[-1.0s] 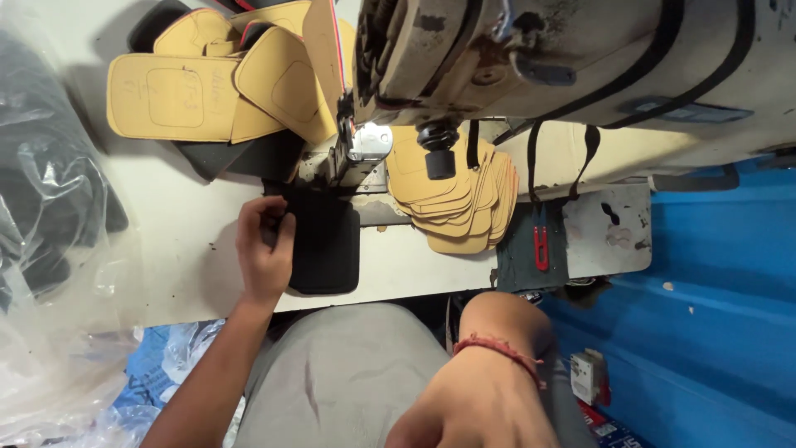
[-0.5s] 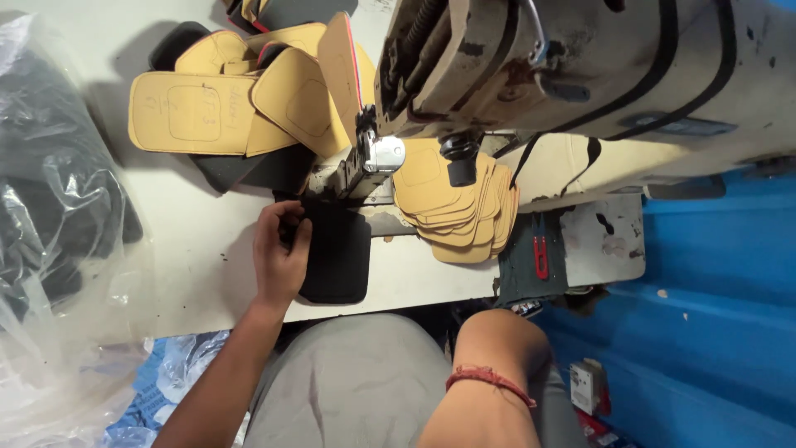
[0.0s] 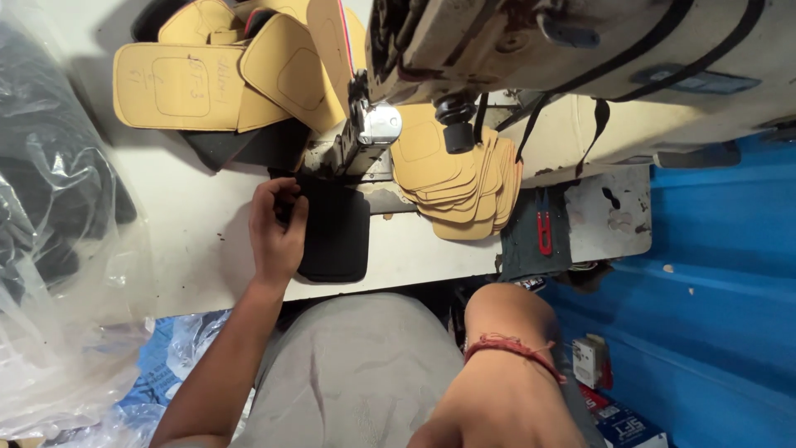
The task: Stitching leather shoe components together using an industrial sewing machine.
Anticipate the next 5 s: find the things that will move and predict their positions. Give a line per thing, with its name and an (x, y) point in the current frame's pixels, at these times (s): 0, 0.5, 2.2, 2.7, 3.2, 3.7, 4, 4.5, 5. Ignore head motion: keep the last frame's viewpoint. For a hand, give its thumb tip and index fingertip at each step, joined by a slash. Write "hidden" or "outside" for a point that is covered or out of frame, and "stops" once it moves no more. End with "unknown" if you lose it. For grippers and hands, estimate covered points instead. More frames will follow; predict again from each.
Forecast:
yellow leather piece with marked square: (423, 152) (423, 152) (423, 152) (423, 152) (423, 152) (423, 152) (423, 152) (414, 138) (422, 170)
black padded shoe piece: (332, 233) (332, 233) (332, 233) (332, 233) (332, 233) (332, 233) (332, 233) (332, 233) (327, 211)
left hand: (304, 199)/(293, 184) (307, 198)/(295, 184) (306, 193)/(294, 179) (309, 190)/(297, 174) (342, 213)/(336, 211) outside (337, 236)/(344, 223) (325, 212)/(288, 172) (325, 222)/(310, 207)
right hand: (510, 399)/(519, 387) (570, 376)/(579, 367) (634, 444)/(608, 438) (523, 419)/(497, 414) (501, 329)/(527, 330) (458, 101)/(468, 93) (407, 130)/(432, 89) (434, 112)/(423, 102) (441, 180)/(447, 163)

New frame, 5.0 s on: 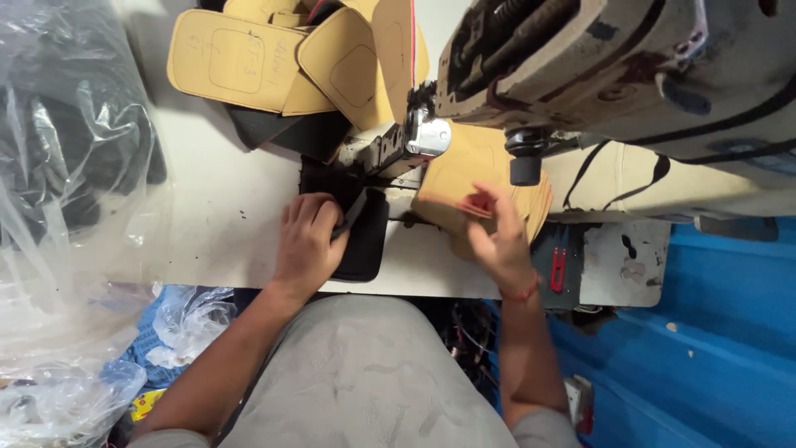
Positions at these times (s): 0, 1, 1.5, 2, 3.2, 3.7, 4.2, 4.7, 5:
yellow leather piece with marked square: (455, 197) (391, 250) (390, 248) (368, 236) (357, 182) (352, 167) (357, 157) (352, 154) (353, 142)
black padded shoe piece: (350, 218) (367, 219) (354, 225) (343, 196) hidden hidden hidden hidden hidden
left hand: (347, 230)/(335, 214) (346, 229)/(373, 211) (338, 225)/(366, 210) (352, 230)/(356, 210) (344, 171)/(351, 150) (339, 150)/(348, 126) (340, 142)/(350, 111) (331, 183)/(347, 171) (343, 187)/(354, 165)
right hand: (471, 208)/(480, 193) (421, 236)/(427, 231) (421, 241)/(431, 229) (404, 258)/(413, 233) (411, 204)/(400, 209) (696, 213)/(728, 206) (482, 221)/(486, 195) (392, 223)/(381, 215) (394, 209)/(381, 209)

